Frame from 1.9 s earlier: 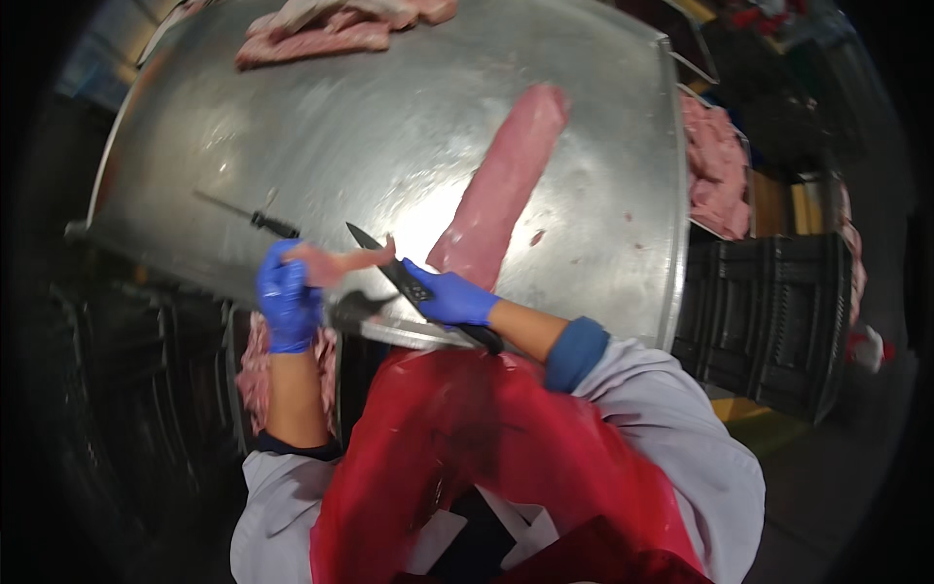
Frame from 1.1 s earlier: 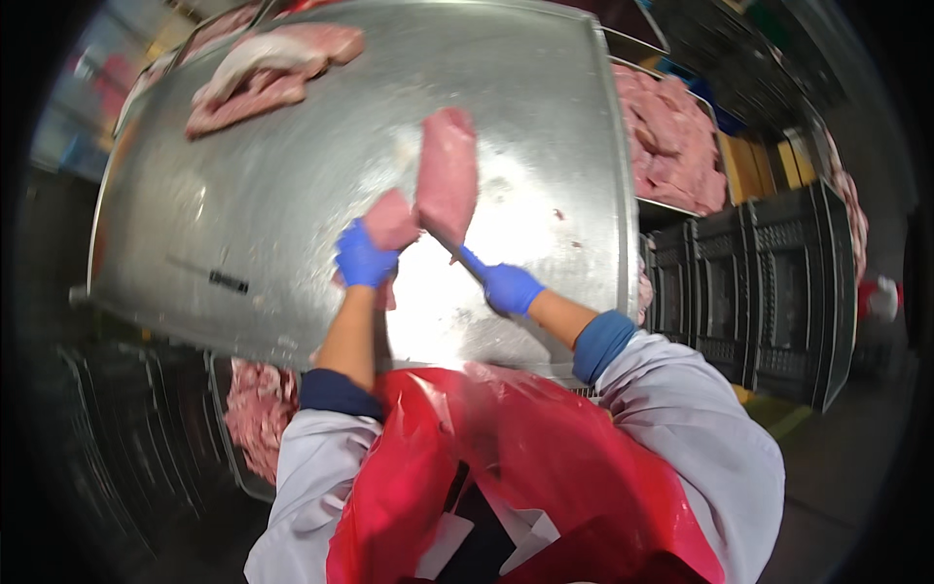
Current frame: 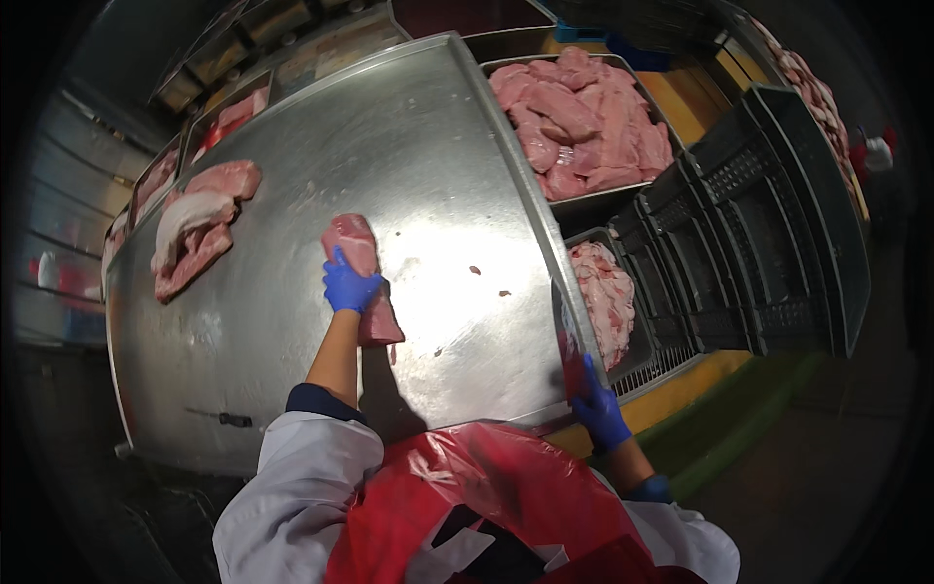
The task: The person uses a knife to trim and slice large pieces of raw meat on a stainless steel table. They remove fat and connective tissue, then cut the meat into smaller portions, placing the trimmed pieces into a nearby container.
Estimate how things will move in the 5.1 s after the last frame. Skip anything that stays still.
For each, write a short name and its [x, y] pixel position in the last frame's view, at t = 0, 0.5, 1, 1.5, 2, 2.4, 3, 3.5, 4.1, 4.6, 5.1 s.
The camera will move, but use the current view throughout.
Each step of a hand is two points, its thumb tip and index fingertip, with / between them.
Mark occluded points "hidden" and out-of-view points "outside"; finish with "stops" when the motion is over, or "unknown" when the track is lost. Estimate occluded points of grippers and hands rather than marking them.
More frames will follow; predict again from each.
large black-handled knife: [574, 371] [382, 291] [412, 352] [494, 407] [628, 366] [612, 390] [608, 379] [628, 373] [555, 348] [454, 310] [471, 317]
trimmed pink pork loin: [362, 280] [350, 324] [386, 305] [400, 288] [400, 286] [400, 284] [382, 341] [641, 17] hidden hidden hidden
short pork loin portion: hidden hidden hidden [348, 319] outside hidden hidden hidden hidden hidden hidden
left hand: [379, 274]/[335, 247] [374, 361]/[339, 327] [367, 328]/[339, 301] [334, 317]/[350, 296] outside [420, 300]/[383, 258] [396, 342]/[382, 306] [569, 39]/[536, 43] [328, 383]/[306, 367] [238, 347]/[217, 338] [224, 261]/[212, 245]
right hand: [575, 394]/[586, 351] [401, 308]/[383, 269] [433, 368]/[407, 331] [507, 435]/[508, 394] [624, 406]/[647, 362] [613, 424]/[628, 384] [610, 414]/[622, 372] [621, 413]/[640, 373] [565, 379]/[568, 334] [453, 331]/[458, 303] [468, 332]/[479, 309]

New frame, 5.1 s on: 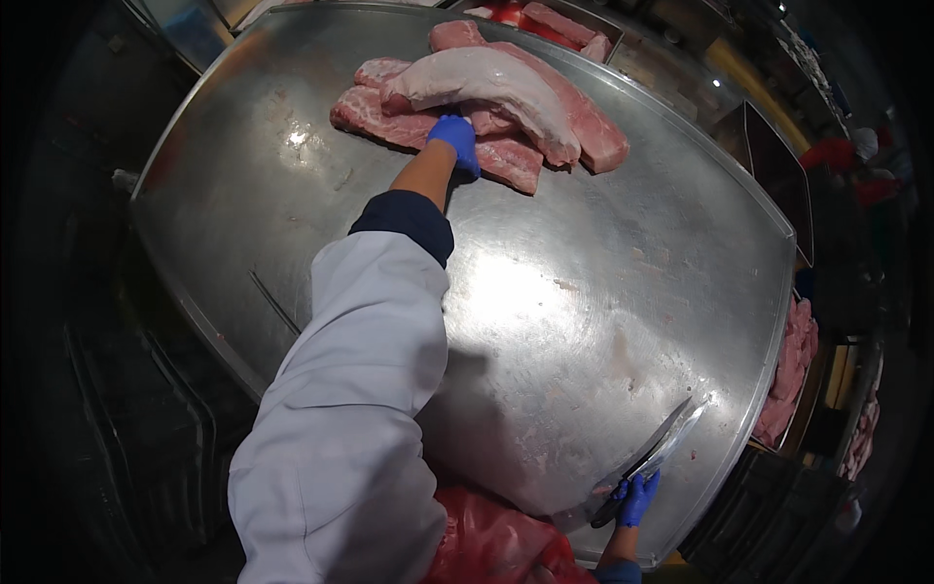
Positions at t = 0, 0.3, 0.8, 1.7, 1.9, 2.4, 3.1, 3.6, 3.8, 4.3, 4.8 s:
large black-handled knife: [647, 461] [645, 458] [642, 523] [674, 481] [674, 476] [714, 359] [656, 444] [626, 470] [646, 438] [642, 451] [567, 566]
long pork loin with fat layer: [435, 139] [446, 191] [630, 404] [630, 442] [620, 418] [641, 424] [633, 432] [622, 437] [632, 421] [640, 421] [643, 412]
left hand: [470, 169]/[465, 132] [480, 241]/[502, 197] [673, 373]/[690, 287] [696, 389]/[706, 347] [689, 350]/[697, 318] [694, 364]/[711, 339] [693, 370]/[705, 341] [644, 424]/[666, 392] [666, 390]/[687, 358] [655, 409]/[675, 385] [655, 413]/[670, 366]
right hand: [638, 472]/[654, 459] [638, 470]/[652, 456] [633, 528]/[649, 514] [659, 493]/[674, 480] [664, 486]/[676, 471] [712, 370]/[727, 337] [659, 436]/[687, 407] [627, 470]/[657, 441] [645, 442]/[671, 411] [640, 456]/[666, 423] [560, 583]/[588, 558]

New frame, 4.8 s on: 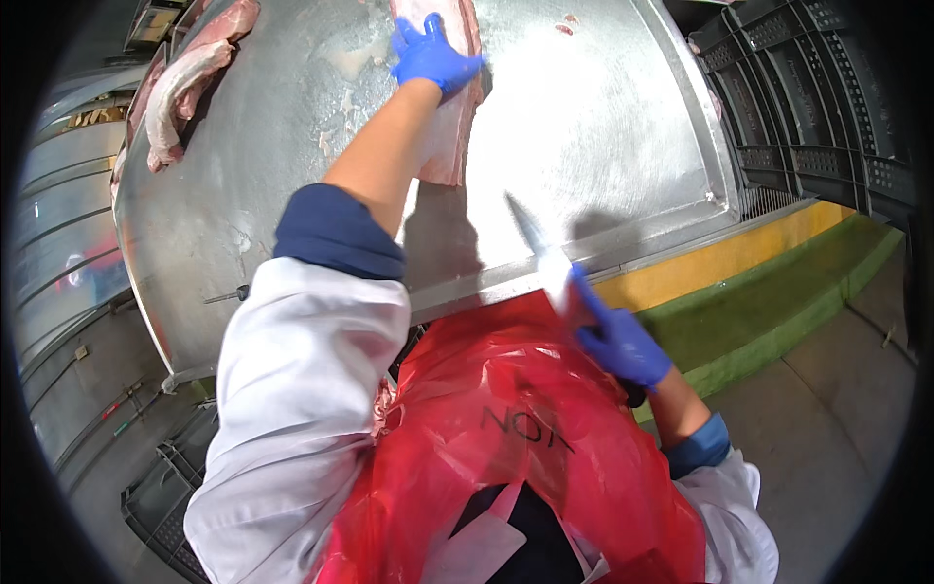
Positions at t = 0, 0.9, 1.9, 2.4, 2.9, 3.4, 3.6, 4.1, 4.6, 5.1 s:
large black-handled knife: [566, 292] [668, 99] [444, 199] [425, 250] [409, 183] [401, 129] [402, 124] [401, 217] [432, 265] [352, 259]
long pork loin with fat layer: [447, 66] [426, 119] [358, 187] stops
long thin meat strip: hidden hidden [277, 157] [198, 258] [216, 429] hidden hidden hidden hidden hidden
left hand: [469, 54]/[422, 16] [440, 49]/[410, 31] [229, 15]/[219, 38] unknown
right hand: [588, 326]/[584, 262] [678, 136]/[678, 73] [456, 203]/[419, 159] [431, 246]/[385, 207] [442, 201]/[397, 156] [419, 144]/[387, 99] [420, 139]/[389, 94] [417, 230]/[388, 183] [431, 265]/[388, 226] [373, 275]/[341, 240]

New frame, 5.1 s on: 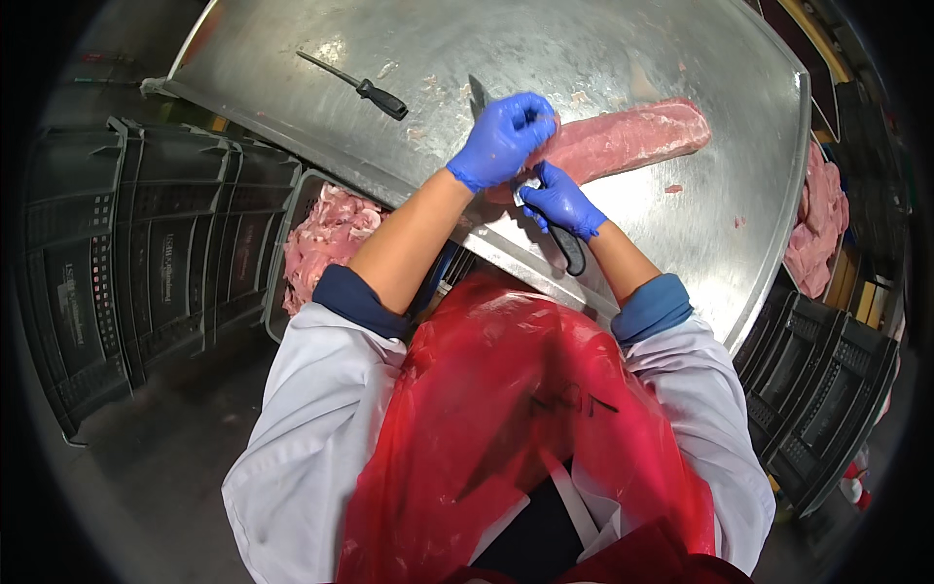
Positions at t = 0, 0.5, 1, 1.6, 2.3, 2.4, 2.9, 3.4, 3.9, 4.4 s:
large black-handled knife: [521, 182] [501, 252] [699, 231] [705, 211] [668, 255] [663, 243] [635, 185] [590, 245] [683, 173] [668, 188]
long pork loin with fat layer: [590, 149] [590, 149] [598, 126] [665, 204] [665, 202] [665, 202] [665, 202] [665, 202] [665, 202] [660, 238]
flat pink meat trimming: [543, 142] [374, 201] hidden hidden hidden hidden hidden hidden hidden hidden
thin fatty meat trimming: hidden hidden hidden hidden [654, 176] [656, 174] [665, 147] [453, 144] hidden hidden
left hand: [544, 121]/[543, 124] [286, 186]/[286, 184] [507, 167]/[490, 146] [646, 140]/[645, 137] [660, 177]/[646, 170] [669, 178]/[651, 172] [674, 130]/[673, 134] [358, 153]/[360, 134] [515, 191]/[492, 186] [589, 166]/[583, 172]
right hand: [530, 210]/[523, 161] [516, 253]/[479, 204] [686, 251]/[714, 219] [696, 225]/[725, 203] [675, 256]/[680, 210] [668, 246]/[672, 200] [635, 202]/[646, 157] [603, 250]/[595, 201] [681, 189]/[695, 147] [662, 207]/[678, 162]

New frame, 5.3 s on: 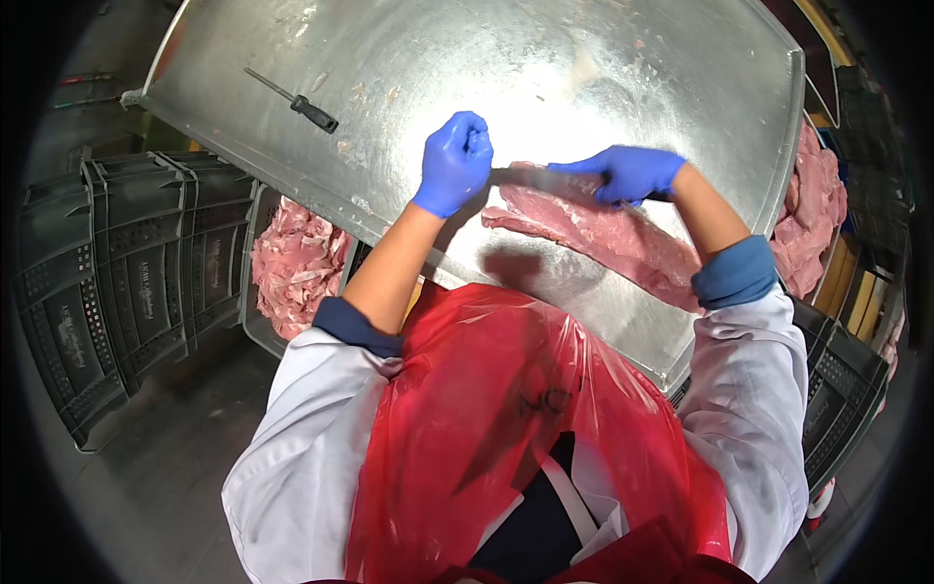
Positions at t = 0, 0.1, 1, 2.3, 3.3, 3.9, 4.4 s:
large black-handled knife: [576, 182] [611, 148] [580, 220] [605, 267] [703, 217] [715, 328] [703, 349]
long pork loin with fat layer: [607, 234] [607, 234] [607, 234] [607, 234] [618, 192] [616, 214] [631, 211]
narrow ragged meat strip: hidden hidden [536, 217] [496, 236] hidden hidden hidden
left hand: [487, 140]/[485, 135] [502, 172]/[492, 154] [511, 202]/[511, 191] [447, 213]/[443, 203] [583, 193]/[585, 142] [574, 266]/[579, 243] [653, 288]/[655, 275]
right hand: [617, 199]/[566, 167] [636, 173]/[593, 128] [590, 236]/[553, 197] [608, 271]/[584, 240] [685, 228]/[722, 208] [699, 332]/[731, 325] [683, 356]/[716, 351]

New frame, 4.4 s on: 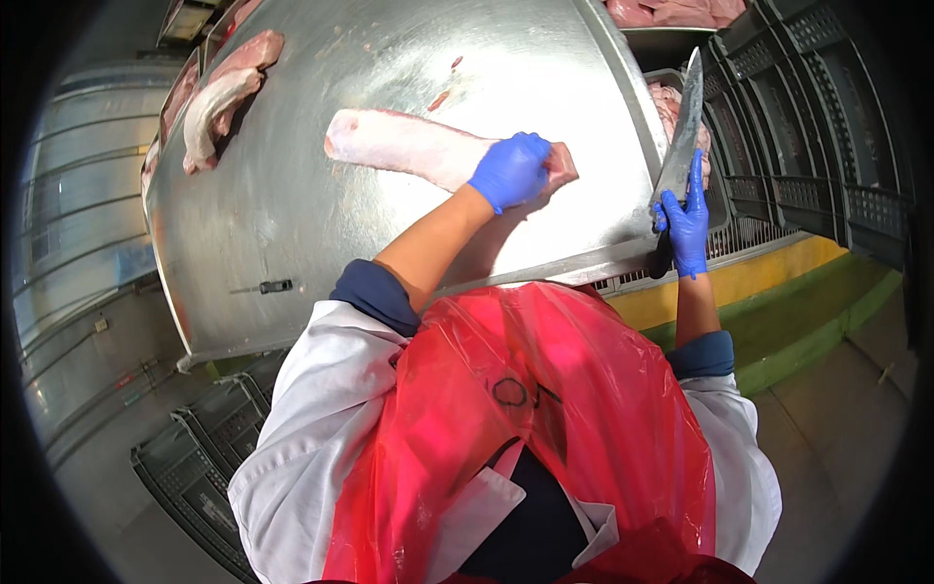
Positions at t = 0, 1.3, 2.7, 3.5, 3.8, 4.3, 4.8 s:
large black-handled knife: [676, 168] [554, 129] [536, 168] [481, 152] [455, 174] [414, 171] [380, 171]
long pork loin with fat layer: [445, 153] [455, 149] [452, 133] [450, 111] stops
long pale strip of fat: hidden hidden [506, 82] [507, 105] [481, 110] [453, 111] [438, 137]
left hand: [552, 174]/[545, 163] [535, 86]/[531, 88] [520, 54]/[519, 52] [576, 88]/[557, 72] [577, 85]/[551, 67] [577, 78]/[544, 64] [599, 108]/[577, 119]
right hand: [663, 194]/[691, 155] [567, 153]/[566, 107] [534, 170]/[528, 124] [470, 157]/[476, 144] [449, 175]/[463, 125] [414, 194]/[415, 148] [369, 202]/[375, 169]

